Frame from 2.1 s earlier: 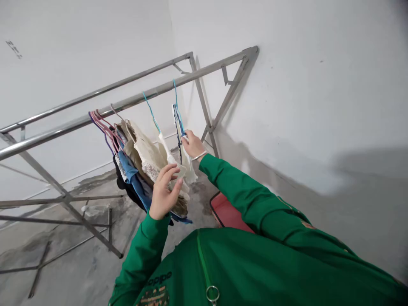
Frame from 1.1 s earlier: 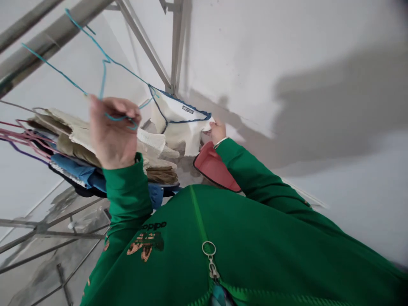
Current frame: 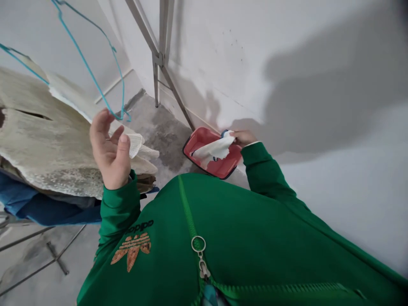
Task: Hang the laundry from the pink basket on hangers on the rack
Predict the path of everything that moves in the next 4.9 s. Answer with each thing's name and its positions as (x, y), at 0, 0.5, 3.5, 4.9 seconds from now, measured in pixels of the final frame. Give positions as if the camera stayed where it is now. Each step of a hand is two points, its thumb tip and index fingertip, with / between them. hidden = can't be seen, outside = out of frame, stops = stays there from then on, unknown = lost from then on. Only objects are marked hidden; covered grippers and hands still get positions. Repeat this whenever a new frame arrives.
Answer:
white garment with navy trim: (215, 150) (222, 145) hidden hidden
cream lace top: (48, 136) (48, 136) (83, 154) (39, 140)
turquoise hanger: (92, 64) (78, 56) stops
left hand: (131, 140)/(108, 115) (116, 147)/(106, 134) (81, 139)/(60, 138) (105, 181)/(103, 172)
right hand: (227, 134)/(230, 134) (229, 135)/(231, 135) (166, 156)/(160, 154) (31, 170)/(30, 175)

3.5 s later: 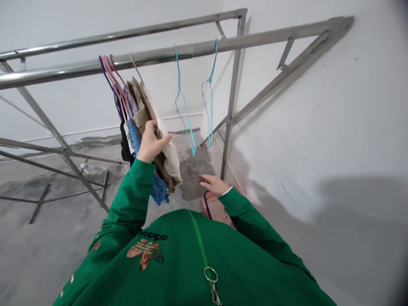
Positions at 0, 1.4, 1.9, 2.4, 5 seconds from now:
cream lace top: (164, 144) (161, 122) (169, 159) (189, 186) (217, 213)
turquoise hanger: (209, 102) (209, 102) (209, 102) (209, 102) (287, 82)
turquoise hanger: (184, 110) (184, 110) (184, 110) (184, 110) (275, 86)
beige hanger: (144, 89) (145, 99) (132, 116) (150, 107) (271, 87)
left hand: (170, 136)/(161, 128) (160, 169)/(164, 163) (160, 153)/(160, 150) (196, 171)/(192, 165) (268, 46)/(267, 42)
right hand: (201, 184)/(196, 179) (144, 137)/(139, 138) (147, 135)/(143, 110) (182, 182)/(180, 174) unknown

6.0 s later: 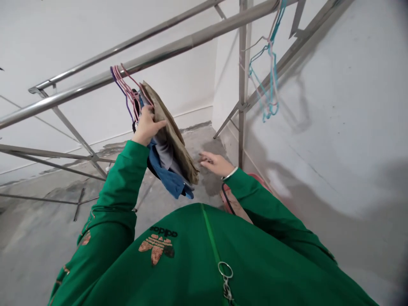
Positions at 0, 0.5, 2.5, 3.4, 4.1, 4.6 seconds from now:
khaki garment: (172, 138) (165, 134) (248, 196) (225, 188) stops
light grey garment: (163, 155) (163, 155) (163, 155) (163, 155) (165, 136) hidden
dark pink hanger: (139, 89) (153, 113) (145, 114) (175, 103) (264, 69) (255, 75)
left hand: (166, 123)/(157, 110) (178, 151)/(176, 146) (193, 184)/(195, 184) (165, 180)/(170, 181) (168, 151)/(164, 136) unknown
right hand: (201, 164)/(197, 155) (172, 165)/(184, 135) (249, 184)/(248, 177) (176, 100)/(176, 103) (251, 76)/(250, 75) (210, 144)/(205, 137)

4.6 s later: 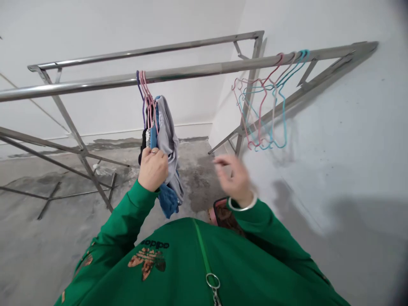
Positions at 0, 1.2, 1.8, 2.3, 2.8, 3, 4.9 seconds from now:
light grey garment: hidden (182, 162) (246, 197) (319, 228) (244, 214) (231, 224) (231, 224)
blue dress: (167, 197) (167, 197) (167, 197) (167, 197) (167, 197) (167, 197) (197, 193)
right hand: (221, 165)/(217, 157) (175, 198)/(182, 171) (257, 189)/(246, 174) (327, 239)/(335, 221) (242, 206)/(245, 196) (219, 202)/(217, 193) (205, 182)/(201, 184)

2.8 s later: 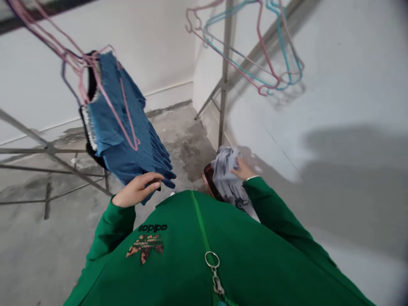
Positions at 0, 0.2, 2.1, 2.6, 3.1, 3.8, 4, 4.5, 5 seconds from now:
light grey garment: (229, 174) (219, 186) (219, 186) hidden hidden hidden hidden hidden hidden
blue dress: (124, 128) (124, 128) (178, 170) (210, 169) (234, 169) (224, 173) stops
black top with white lace: (90, 128) (90, 128) (90, 128) (90, 128) (90, 128) (90, 128) (90, 128) (117, 136) (120, 133)
light pink hanger: (115, 98) (115, 98) (115, 98) (115, 98) (115, 98) (109, 107) (123, 85) (222, 57) (238, 57)
light pink hanger: (86, 66) (86, 66) (86, 66) (86, 66) (86, 66) (114, 112) (130, 91) (219, 65) (234, 62)
light pink hanger: hidden hidden (80, 72) (80, 72) (80, 72) (80, 72) (80, 72) (72, 68) (75, 72)
left hand: (161, 185)/(164, 182) (124, 180)/(130, 177) (171, 164)/(166, 161) (188, 179)/(188, 178) (178, 183)/(180, 184) (164, 187)/(166, 187) (152, 192)/(157, 191) (106, 128)/(95, 105) (109, 121)/(93, 111)
right hand: (227, 167)/(229, 157) (205, 169)/(203, 161) (186, 154)/(183, 158) unknown

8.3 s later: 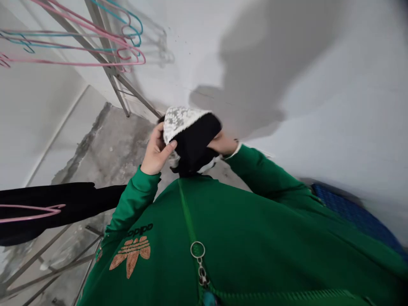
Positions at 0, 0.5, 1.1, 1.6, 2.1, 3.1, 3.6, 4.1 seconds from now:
black top with white lace: (191, 138) (207, 100) (164, 179) (164, 179) (164, 179) hidden hidden hidden
small black garment: (57, 208) (57, 208) (57, 208) (47, 209) (61, 216) (63, 212) (129, 192) (144, 150)
light pink hanger: (31, 212) (31, 212) (31, 212) outside outside (58, 66) stops
purple hanger: outside outside outside outside outside (41, 192) outside outside
left hand: (172, 142)/(168, 125) (156, 174)/(157, 173) (35, 239)/(32, 232) (28, 225)/(11, 225) (34, 248)/(21, 251) (83, 245)/(78, 229) (122, 216)/(94, 207) (140, 155)/(146, 146)
right hand: (199, 148)/(189, 136) (200, 109)/(201, 106) (144, 171)/(137, 167) (9, 233)/(25, 222) (26, 145)/(53, 145) (47, 253)/(42, 211) (104, 198)/(85, 206) (158, 170)/(138, 141)

